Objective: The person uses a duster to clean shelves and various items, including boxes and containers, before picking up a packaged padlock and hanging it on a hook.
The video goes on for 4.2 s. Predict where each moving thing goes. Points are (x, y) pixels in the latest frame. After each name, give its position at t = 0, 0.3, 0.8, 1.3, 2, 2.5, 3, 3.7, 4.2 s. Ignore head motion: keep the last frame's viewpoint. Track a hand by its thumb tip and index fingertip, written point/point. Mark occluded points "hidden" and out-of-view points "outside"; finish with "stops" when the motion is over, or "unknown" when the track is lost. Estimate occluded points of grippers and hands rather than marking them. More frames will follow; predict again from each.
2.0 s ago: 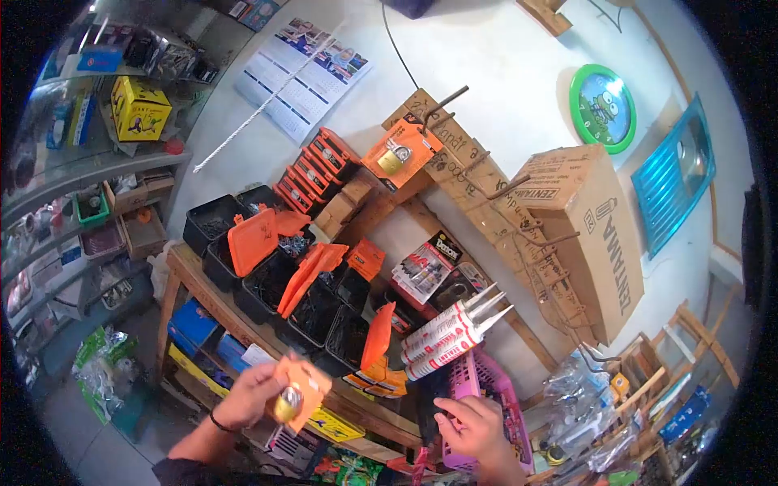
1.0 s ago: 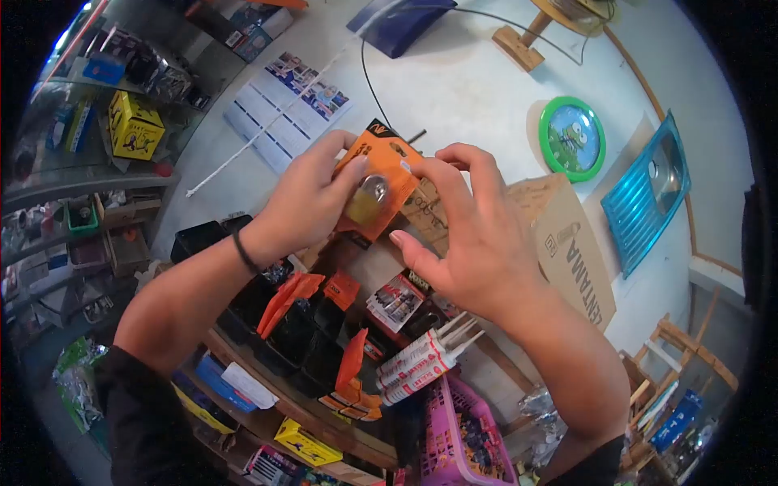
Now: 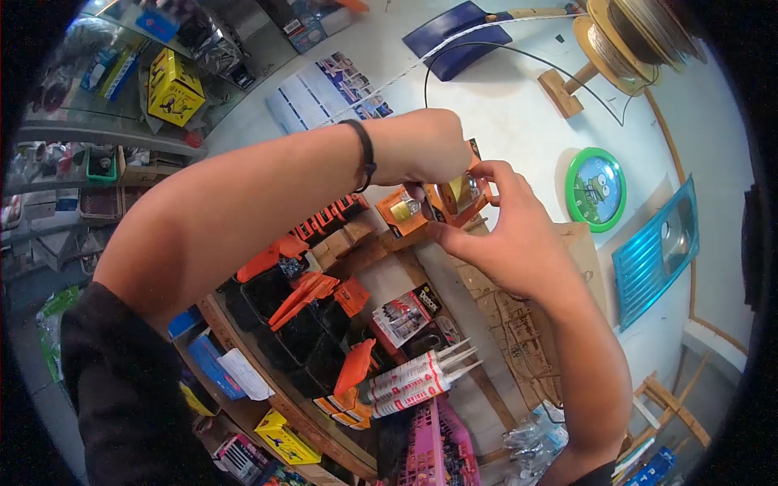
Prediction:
brass padlock on orange card: (459, 191) (417, 208) (407, 206) (403, 205) (412, 204) (412, 204) hidden hidden hidden
left hand: (452, 160)/(440, 179) (428, 175)/(412, 176) (345, 166)/(330, 180) (265, 217)/(255, 236) (331, 326)/(312, 332) (449, 461)/(445, 443) (478, 483)/(476, 476) (459, 475)/(458, 474) (453, 470)/(451, 469)
right hand: (449, 234)/(479, 168) (406, 248)/(444, 183) (394, 241)/(428, 194) (390, 234)/(420, 190) (375, 289)/(400, 254) (417, 473)/(426, 455) (484, 483)/(486, 482) outside outside

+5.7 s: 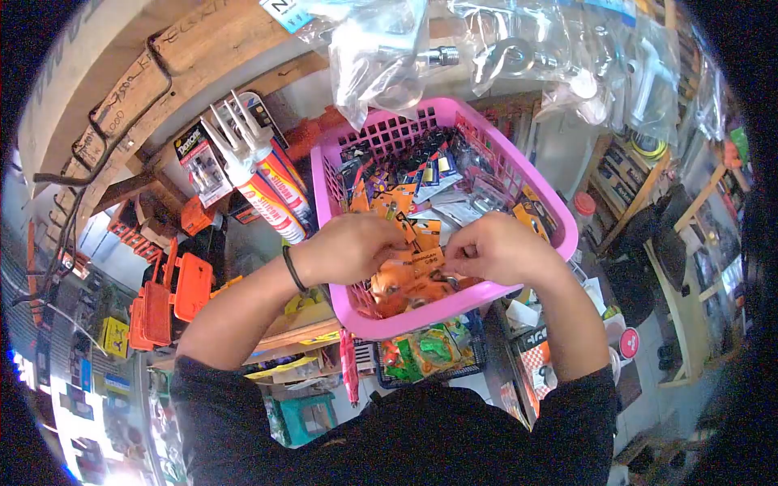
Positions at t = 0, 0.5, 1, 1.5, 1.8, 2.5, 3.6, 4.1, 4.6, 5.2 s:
small padlock on orange card: (419, 238) (413, 245) (380, 251) (336, 182) (352, 200) (296, 241) hidden hidden hidden hidden
brass padlock on orange card: (428, 289) (414, 297) (408, 298) (407, 296) (407, 297) (414, 239) (279, 400) (300, 395) (312, 421) (346, 474)
black feather duster with pink handle: (315, 269) (315, 269) (315, 269) (315, 269) (315, 269) (315, 269) (321, 256) (393, 316) (395, 345) (420, 424)
left hand: (392, 256)/(396, 245) (405, 252)/(411, 246) (382, 220)/(387, 212) (330, 155)/(330, 148) (336, 174)/(337, 176) (275, 334)/(277, 319) (251, 377)/(287, 380) (272, 376)/(310, 372) (282, 413)/(308, 401) (315, 477)/(341, 463)
right hand: (453, 271)/(460, 265) (446, 286)/(455, 273) (437, 292)/(437, 276) (430, 289)/(436, 277) (433, 284)/(440, 274) (468, 205)/(462, 210) (340, 346)/(356, 336) (379, 401)/(388, 407) (388, 407)/(396, 420) (436, 472)/(438, 468)

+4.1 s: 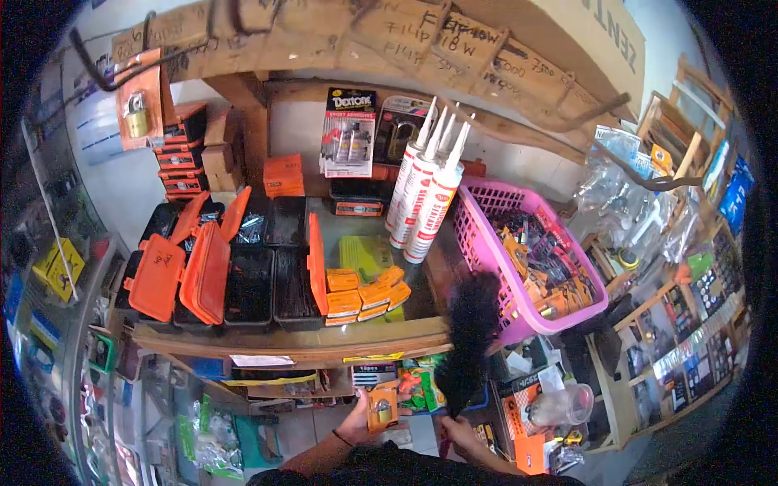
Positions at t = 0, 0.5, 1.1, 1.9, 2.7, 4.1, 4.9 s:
brass padlock on orange card: (382, 409) (349, 445) outside hidden hidden hidden hidden
black feather duster with pink handle: (469, 340) (454, 373) (448, 455) outside outside (409, 466) (328, 463)
left hand: (359, 387)/(399, 384) (317, 433)/(353, 420) outside/(396, 484) outside outside (377, 471)/(410, 454) (278, 472)/(303, 458)
right hand: (440, 417)/(441, 424) (428, 428)/(434, 439) outside outside outside outside outside

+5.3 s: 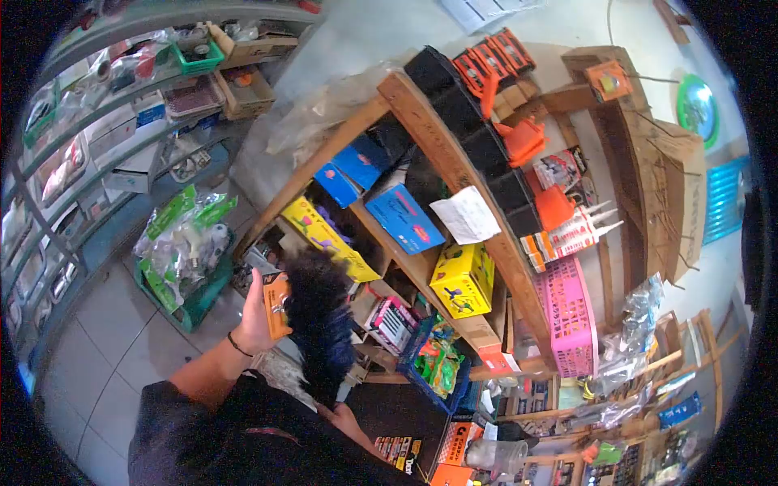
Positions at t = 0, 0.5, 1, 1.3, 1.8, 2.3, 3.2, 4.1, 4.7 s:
brass padlock on orange card: (277, 305) hidden hidden hidden hidden hidden (440, 364) hidden hidden
black feather duster with pink handle: (322, 326) (257, 320) (277, 320) (276, 324) (271, 308) (287, 300) (343, 376) (369, 375) (378, 385)
left hand: (248, 268)/(295, 268) (202, 263)/(257, 260) (210, 269)/(267, 264) (209, 272)/(276, 272) (196, 256)/(253, 241) (201, 263)/(263, 245) (416, 343)/(456, 358) (413, 352)/(426, 346) (433, 371)/(445, 365)
right hand: (317, 407)/(325, 415) (300, 392)/(305, 390) (305, 395)/(313, 396) (306, 394)/(314, 396) (308, 378)/(318, 377) (318, 372)/(323, 367) (363, 433)/(362, 434) (363, 436)/(362, 442) (376, 442)/(374, 439)

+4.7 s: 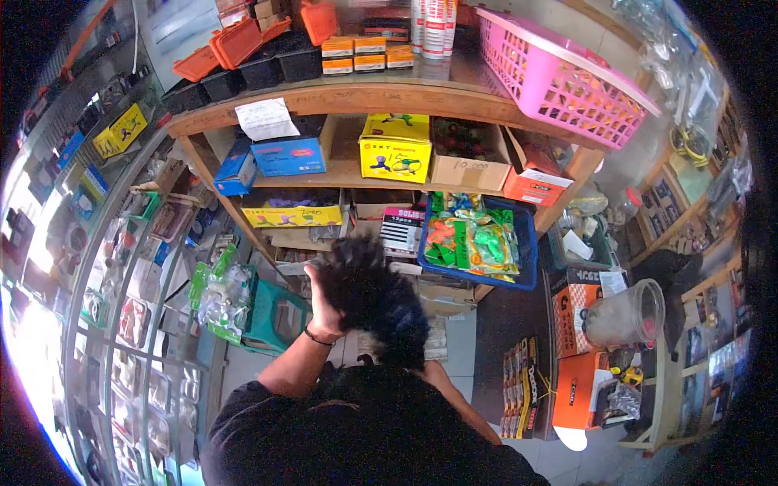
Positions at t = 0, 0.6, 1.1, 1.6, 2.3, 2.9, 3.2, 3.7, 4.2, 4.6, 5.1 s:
brass padlock on orange card: hidden hidden hidden (288, 274) (249, 290) hidden hidden hidden (323, 286) (279, 292) (238, 297)
black feather duster with pink handle: (377, 304) (422, 325) (443, 333) (325, 325) (329, 300) (401, 320) (438, 332) (442, 311) (402, 301) (291, 304) (310, 295)
left hand: (305, 261)/(356, 244) (381, 285)/(442, 272) (409, 278)/(465, 281) (249, 279)/(294, 265) (223, 260)/(268, 257) (349, 255)/(406, 251) (395, 271)/(456, 272) (375, 255)/(432, 252) (292, 258)/(346, 249) (198, 279)/(232, 255) (212, 292)/(237, 261)
right hand: (408, 369)/(414, 366) (453, 390)/(458, 390) (447, 406)/(452, 410) (366, 379)/(379, 382) (347, 373)/(361, 379) (424, 388)/(433, 396) (451, 404)/(457, 409) (448, 392)/(455, 398) (405, 374)/(419, 383) (316, 363)/(331, 360) (343, 356)/(362, 361)

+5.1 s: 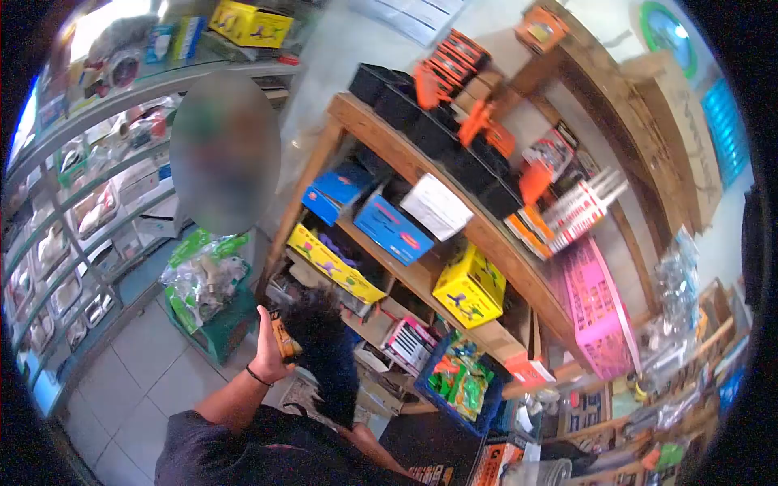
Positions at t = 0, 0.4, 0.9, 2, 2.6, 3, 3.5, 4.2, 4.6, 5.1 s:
brass padlock on orange card: (283, 337) (380, 398) (487, 442) (232, 382) hidden hidden hidden hidden hidden (407, 406)
black feather duster with pink handle: (325, 358) (392, 411) (446, 450) (276, 366) (396, 411) (446, 437) (442, 419) (336, 386) (360, 394) (390, 413)
left hand: (249, 305)/(307, 302) (410, 360)/(455, 372) (499, 415)/(510, 423) (196, 350)/(249, 332) (398, 380)/(433, 384) (495, 398)/(514, 411) (478, 383)/(502, 393) (309, 316)/(360, 325) (311, 330)/(364, 339) (399, 378)/(431, 381)
right hand: (334, 431)/(344, 440) (393, 472)/(398, 480) outside (316, 437)/(328, 444) (399, 473)/(402, 479) outside (426, 474)/(427, 485) (356, 453)/(363, 460) (365, 464)/(373, 470) (390, 478)/outside

